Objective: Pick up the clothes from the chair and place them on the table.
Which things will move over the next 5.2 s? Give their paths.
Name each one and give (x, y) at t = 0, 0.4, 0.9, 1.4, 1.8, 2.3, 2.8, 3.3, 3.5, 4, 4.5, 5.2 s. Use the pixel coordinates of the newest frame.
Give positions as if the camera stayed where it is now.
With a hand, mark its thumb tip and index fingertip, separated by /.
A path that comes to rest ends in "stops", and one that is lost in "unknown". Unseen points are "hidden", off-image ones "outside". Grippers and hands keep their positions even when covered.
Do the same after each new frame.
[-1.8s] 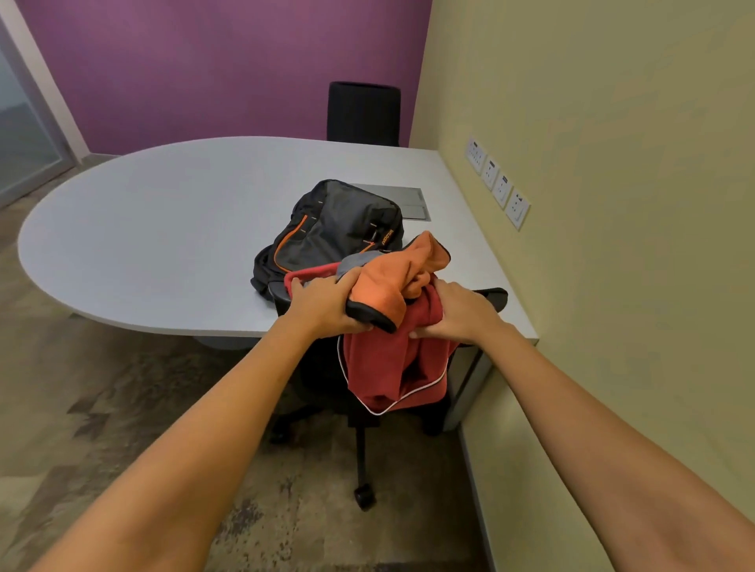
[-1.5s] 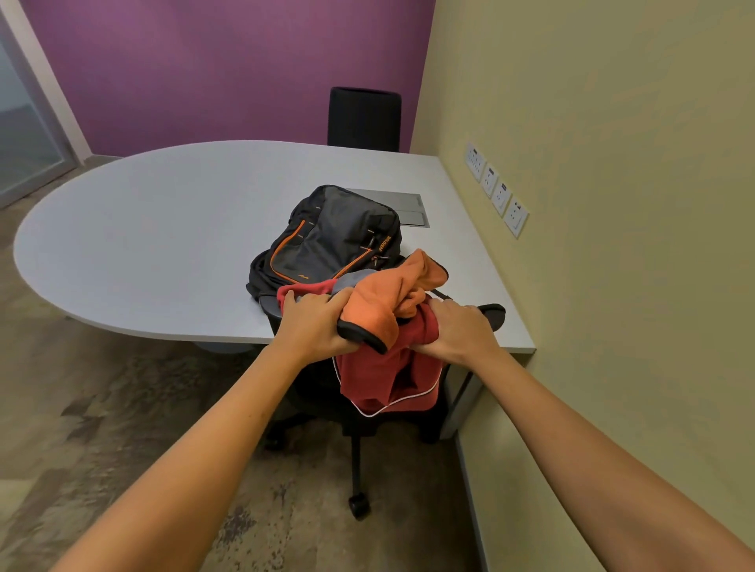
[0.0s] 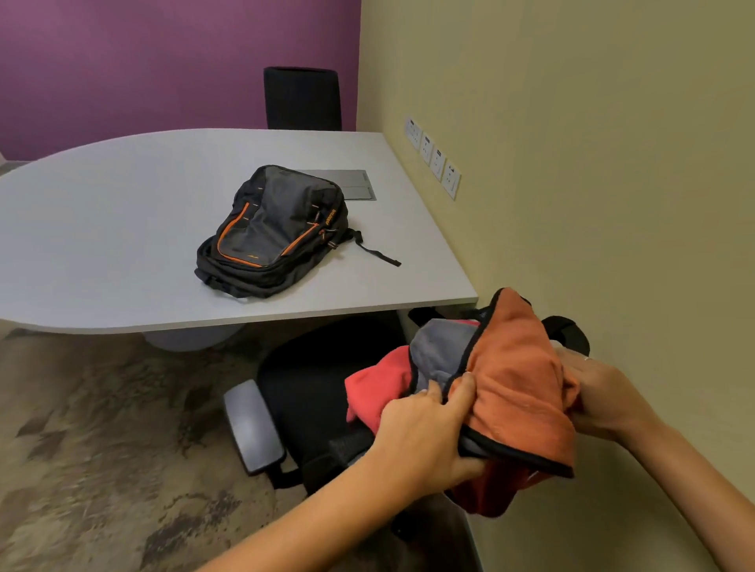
red polo shirt: (454, 430) (520, 460) (505, 422) (497, 408) (503, 393) (338, 317) (172, 329) (136, 259) (127, 239) (168, 284) (175, 269) (175, 269)
orange and grey cloth: (501, 377) (557, 378) (531, 360) (529, 340) (517, 305) (325, 203) (113, 220) (87, 176) (83, 159) (133, 246) (143, 245) (143, 245)
black swivel office chair: (354, 419) (369, 419) (376, 421) stops
left hand: (488, 458)/(471, 374) (532, 436)/(524, 367) (497, 330)/(486, 344) (519, 325)/(506, 316) (505, 313)/(499, 300) (268, 222)/(284, 211) (98, 259)/(48, 192) (69, 185)/(59, 153) (66, 162)/(61, 140) (119, 268)/(124, 244) (122, 257)/(129, 256) (117, 236)/(131, 241)
right hand: (545, 395)/(539, 367) (605, 391)/(587, 355) (530, 376)/(566, 319) (488, 388)/(555, 301) (517, 363)/(549, 303) (326, 243)/(338, 195) (116, 237)/(99, 200) (85, 173)/(70, 156) (88, 159)/(72, 141) (142, 261)/(128, 235) (122, 251)/(146, 243) (143, 222)/(160, 221)

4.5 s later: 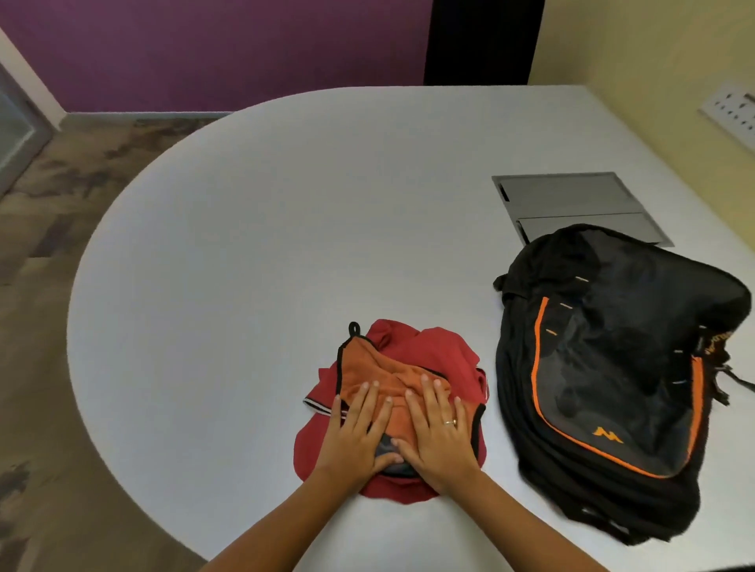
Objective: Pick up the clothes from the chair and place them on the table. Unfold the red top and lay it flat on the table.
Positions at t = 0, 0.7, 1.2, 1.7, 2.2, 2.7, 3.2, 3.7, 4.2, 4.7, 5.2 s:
red polo shirt: (399, 407) (399, 407) (399, 407) (399, 407) (399, 407) (399, 407) (399, 407) (399, 407) (399, 407) (403, 388) (383, 391)
orange and grey cloth: (395, 401) (395, 401) (395, 401) (395, 401) (395, 401) (395, 401) (395, 401) (395, 401) (395, 401) (384, 394) (416, 417)
black backpack with orange trim: (616, 377) (616, 377) (604, 371) (605, 377) (679, 362) outside outside outside stops
left hand: (403, 450)/(381, 412) (392, 411)/(380, 385) (477, 369)/(475, 342) (544, 324)/(511, 292) (612, 337)/(571, 303) (695, 356)/(662, 316) (685, 367)/(671, 333) (537, 345)/(546, 342) (412, 393)/(384, 355) (374, 407)/(377, 384) (401, 361)/(421, 368)
right hand: (396, 434)/(410, 395) (438, 390)/(445, 367) (555, 400)/(589, 380) (576, 388)/(589, 376) (686, 379)/(704, 377) outside outside (636, 366)/(649, 347) (429, 409)/(441, 353) (399, 445)/(417, 379) (398, 441)/(418, 350)

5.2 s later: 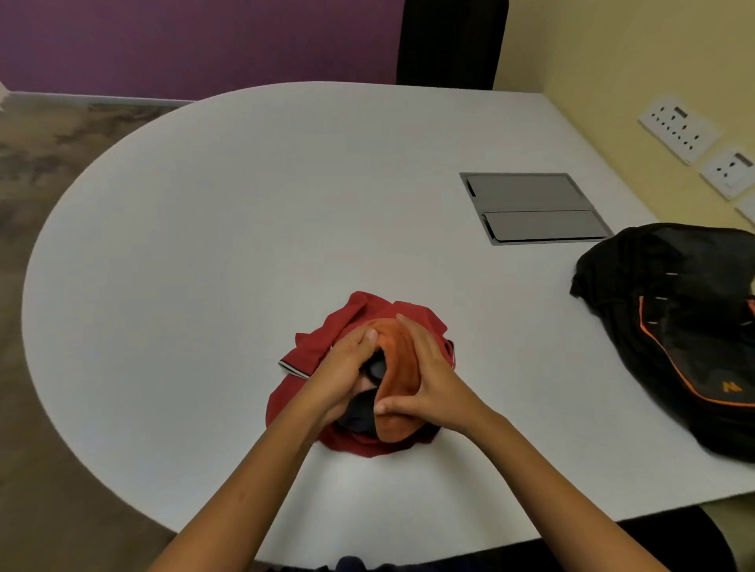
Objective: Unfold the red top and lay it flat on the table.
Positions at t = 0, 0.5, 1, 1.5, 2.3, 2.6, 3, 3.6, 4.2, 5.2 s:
red polo shirt: (348, 366) (348, 366) (348, 366) (373, 357) (384, 253) (414, 199) (439, 167) (394, 255) (417, 262) (451, 268)
orange and grey cloth: (392, 380) (492, 353) (559, 369) (597, 370) stops
left hand: (377, 331)/(395, 339) (388, 407)/(367, 357) (384, 431)/(363, 362) (355, 362)/(348, 339) (327, 119)/(323, 130) (425, 231)/(362, 172) (393, 186)/(392, 203) (446, 85)/(445, 105) (384, 242)/(386, 213) (446, 184)/(438, 193)
right hand: (375, 404)/(392, 321) (524, 343)/(521, 313) (541, 342)/(573, 317) (383, 403)/(393, 353) (462, 194)/(446, 163) (491, 65)/(487, 39) (563, 19)/outside (430, 143)/(465, 62) (501, 88)/(488, 82) (537, 128)/(521, 99)

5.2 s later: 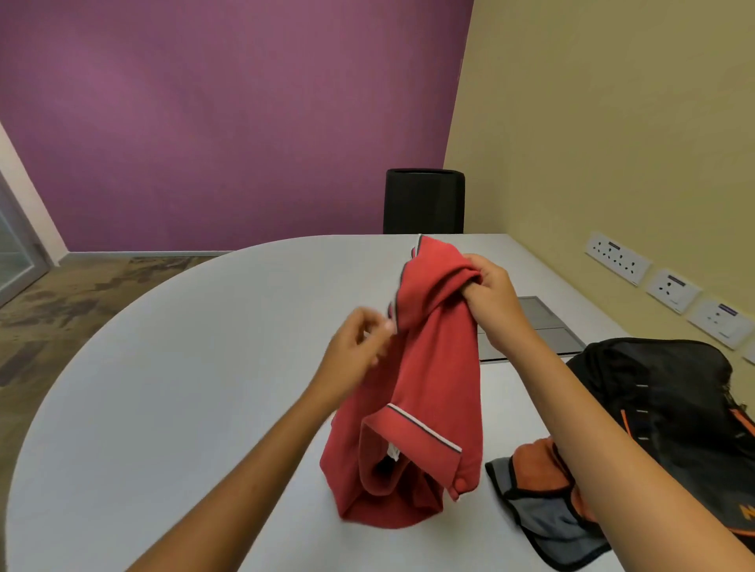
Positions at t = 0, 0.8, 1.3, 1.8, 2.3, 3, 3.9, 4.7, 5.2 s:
red polo shirt: (419, 389) (414, 403) (413, 417) (403, 441) (381, 436) (393, 428) (418, 387) (419, 408) (427, 400)
left hand: (391, 324)/(387, 330) (344, 359)/(351, 345) (332, 375)/(356, 369) (367, 371)/(394, 372) (339, 348)/(359, 327) (347, 352)/(350, 361) (384, 375)/(381, 376) (432, 306)/(433, 320) (416, 394)/(394, 387)
right hand: (457, 280)/(440, 263) (532, 303)/(532, 321) (526, 359)/(524, 355) (414, 413)/(404, 381) (399, 413)/(403, 407) (441, 360)/(420, 356) (430, 290)/(430, 285) (413, 343)/(416, 322) (424, 317)/(430, 313)

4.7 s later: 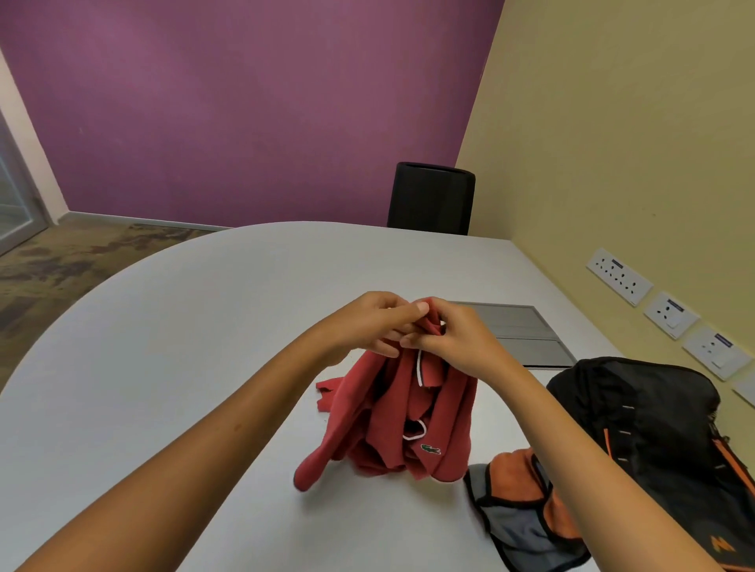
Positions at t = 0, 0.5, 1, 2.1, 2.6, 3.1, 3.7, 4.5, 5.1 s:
red polo shirt: (399, 407) (408, 400) (392, 403) (376, 418) (381, 361) (368, 310) (363, 313) (392, 254) (389, 253)
left hand: (424, 304)/(424, 319) (398, 392)/(377, 382) (330, 357)/(342, 362) (382, 336)/(379, 347) (326, 240)/(324, 245) (346, 147)/(340, 153) (332, 154)/(323, 164) outside outside
right hand: (401, 340)/(406, 319) (415, 314)/(422, 311) (434, 343)/(437, 322) (425, 357)/(434, 318) (460, 300)/(482, 313) (485, 206)/(465, 203) (465, 189)/(458, 202) (566, 36)/(596, 76) outside/(627, 41)

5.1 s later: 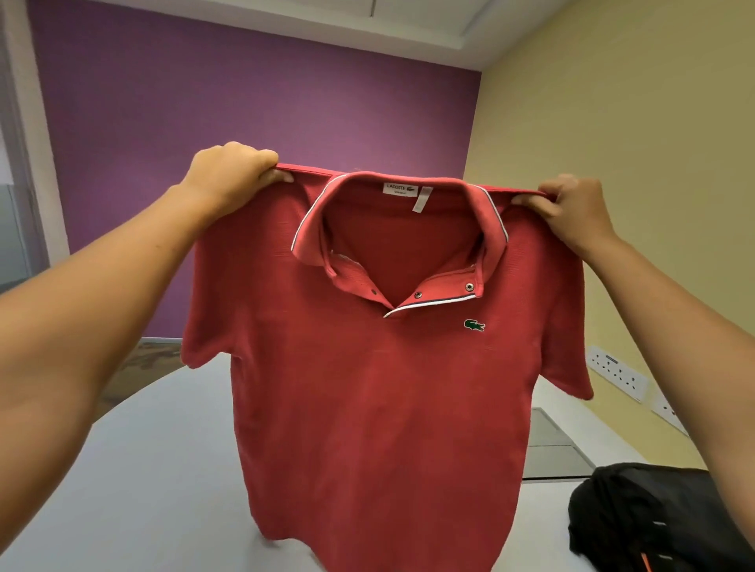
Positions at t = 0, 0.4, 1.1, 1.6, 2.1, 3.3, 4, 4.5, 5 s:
red polo shirt: (387, 377) (387, 387) (396, 388) (363, 396) (332, 393) (347, 385) (353, 302) (341, 446) (328, 562)
left hand: (288, 173)/(255, 174) (278, 182)/(260, 190) (256, 191)/(278, 190) (269, 191)/(252, 206) (246, 176)/(213, 189) (288, 216)/(260, 220) (291, 195)/(265, 198) (256, 479)/(230, 491) outside
right hand: (515, 195)/(545, 214) (516, 186)/(538, 209) (501, 188)/(528, 208) (483, 207)/(531, 231) (479, 208)/(518, 233) (454, 225)/(470, 238) (450, 202)/(466, 217) (432, 462)/(458, 481) outside

